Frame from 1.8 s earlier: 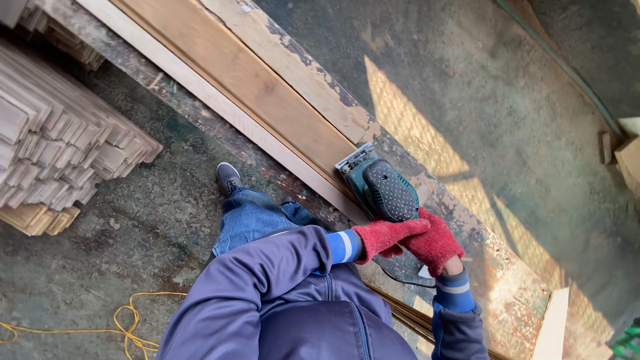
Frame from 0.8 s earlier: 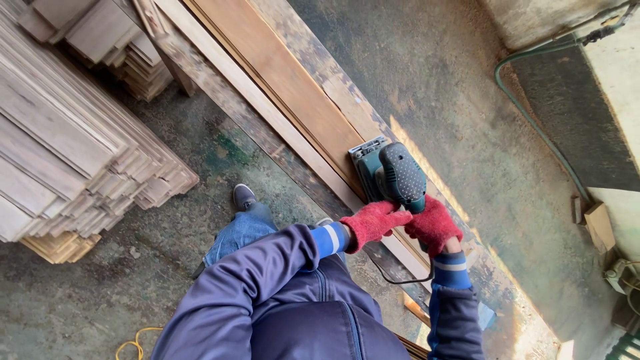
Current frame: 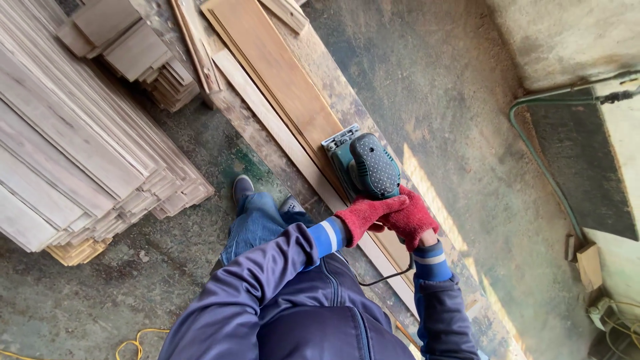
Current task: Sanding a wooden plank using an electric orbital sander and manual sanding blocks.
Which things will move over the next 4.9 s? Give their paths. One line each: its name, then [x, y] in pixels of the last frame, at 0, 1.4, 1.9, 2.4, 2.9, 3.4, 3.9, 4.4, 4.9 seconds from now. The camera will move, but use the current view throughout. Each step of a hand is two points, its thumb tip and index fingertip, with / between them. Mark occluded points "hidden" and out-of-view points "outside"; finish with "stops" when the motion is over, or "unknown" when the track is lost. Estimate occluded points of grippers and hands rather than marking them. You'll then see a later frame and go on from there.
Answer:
teal electric orbital sander: [365, 164] outside [307, 70] [380, 184] [429, 257] [431, 262] [407, 212] [402, 202] [437, 256]
left hand: [407, 199]/[399, 204] [257, 19]/[269, 48] [319, 94]/[323, 115] [406, 210]/[393, 217] [463, 304]/[440, 297] [463, 307]/[444, 313] [425, 240]/[408, 244] [408, 220]/[400, 231] [475, 290]/[450, 290]
right hand: [379, 205]/[382, 202] [282, 46]/[283, 60] [312, 104]/[307, 112] [400, 220]/[388, 211] [426, 296]/[426, 285] [430, 305]/[432, 293] [413, 251]/[409, 237] [405, 242]/[400, 233] [438, 294]/[438, 279]

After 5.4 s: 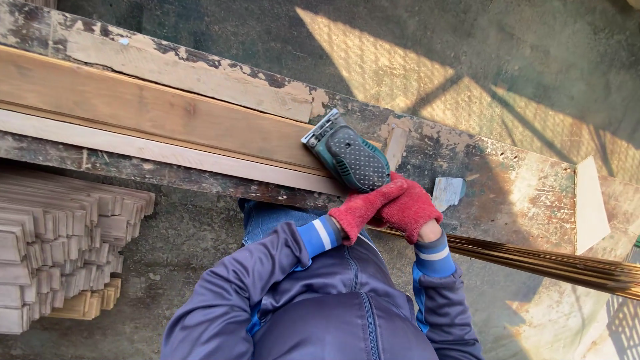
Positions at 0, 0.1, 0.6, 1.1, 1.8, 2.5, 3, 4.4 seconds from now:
teal electric orbital sander: [348, 154] [367, 154] [439, 165] [453, 173] [443, 179] stops
small gray-blue sandpaper piece: [447, 192] [447, 192] [447, 192] [447, 192] [458, 185] [521, 267] [326, 161] [197, 138]
left hand: [414, 176]/[395, 183] [428, 183]/[405, 188] [483, 216]/[457, 212] [487, 225]/[458, 223] [331, 155]/[339, 168] [110, 101]/[98, 83] [97, 67]/[58, 11] [99, 65]/[60, 10]
right hand: [365, 202]/[367, 183] [376, 201]/[378, 183] [413, 222]/[416, 206] [413, 221]/[418, 210] [446, 194]/[449, 186] [521, 284]/[523, 282] [299, 163]/[310, 159] [194, 145]/[188, 124]

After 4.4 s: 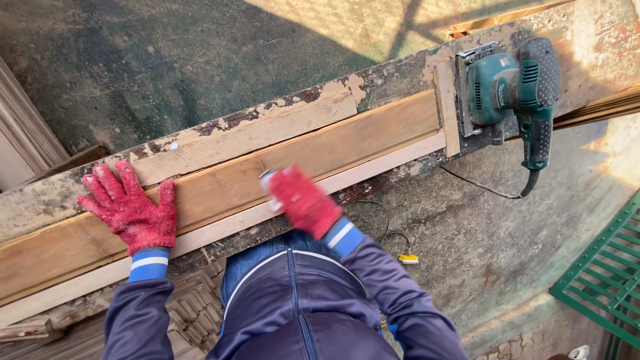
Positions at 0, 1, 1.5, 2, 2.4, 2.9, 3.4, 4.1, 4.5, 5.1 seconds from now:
small gray-blue sandpaper piece: [274, 188] [216, 185] [311, 140] [374, 127] [286, 146] [248, 167] [189, 199] [184, 198] [293, 160] [278, 159]
left hand: [173, 182]/[119, 159] [161, 183]/[111, 162] [160, 180]/[114, 162] [158, 182]/[111, 163] stops
right hand: [281, 197]/[270, 185] [228, 196]/[218, 173] [302, 148]/[302, 132] [351, 136]/[359, 119] [282, 166]/[273, 146] [251, 184]/[245, 158] [194, 216]/[175, 198] [189, 222]/[176, 203] [298, 180]/[287, 168] [291, 169]/[267, 166]

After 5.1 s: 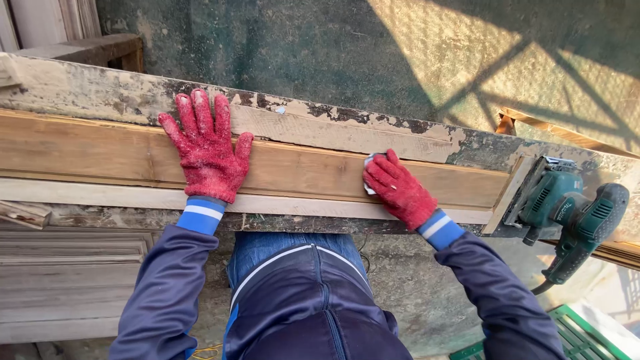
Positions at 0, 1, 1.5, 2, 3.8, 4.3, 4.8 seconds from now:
small gray-blue sandpaper piece: [374, 171] [282, 162] [331, 170] [364, 167] [195, 171] [283, 154] [348, 175]
left hand: [251, 134]/[221, 96] [239, 132]/[206, 100] [178, 133]/[141, 91] [174, 128]/[144, 88] [171, 125]/[143, 84] stops
right hand: [373, 184]/[359, 172] [275, 183]/[273, 162] [313, 175]/[332, 163] [334, 161]/[352, 155] [196, 184]/[198, 162] [272, 159]/[283, 146] [320, 177]/[335, 166]

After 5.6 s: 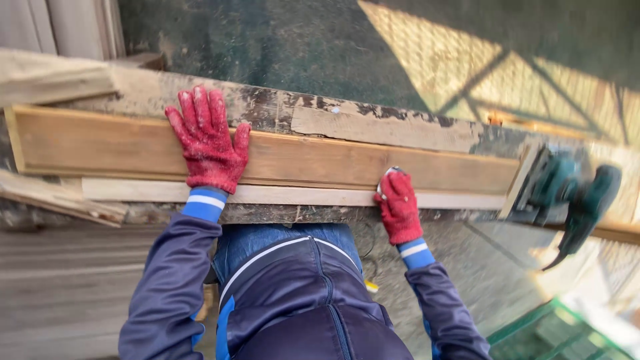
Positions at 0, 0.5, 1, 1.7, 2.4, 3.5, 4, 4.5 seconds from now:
small gray-blue sandpaper piece: [390, 181] [385, 175] [350, 174] [370, 175] [342, 176] [382, 175] [380, 168] [340, 151]
left hand: [250, 123]/[217, 90] [231, 115]/[185, 112] [233, 117]/[189, 114] [234, 118]/[189, 114] [234, 117]/[189, 115] [232, 117]/[189, 110] stops
right hand: [368, 196]/[376, 178] [388, 188]/[372, 179] [353, 190]/[337, 179] [375, 192]/[358, 180] [345, 190]/[328, 179] [381, 194]/[368, 179] [380, 184]/[365, 170] [340, 172]/[330, 153]

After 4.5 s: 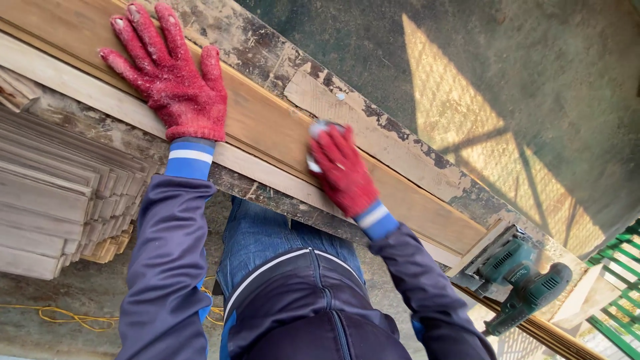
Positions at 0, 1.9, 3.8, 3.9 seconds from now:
small gray-blue sandpaper piece: [322, 142] [374, 163] [475, 248] [471, 239]
left hand: [217, 42]/[160, 3] [240, 50]/outside [363, 144]/[365, 106] [368, 146]/[366, 104]
right hand: [312, 164]/[310, 139] [362, 174]/[380, 167] [457, 240]/[473, 240] [457, 236]/[475, 236]

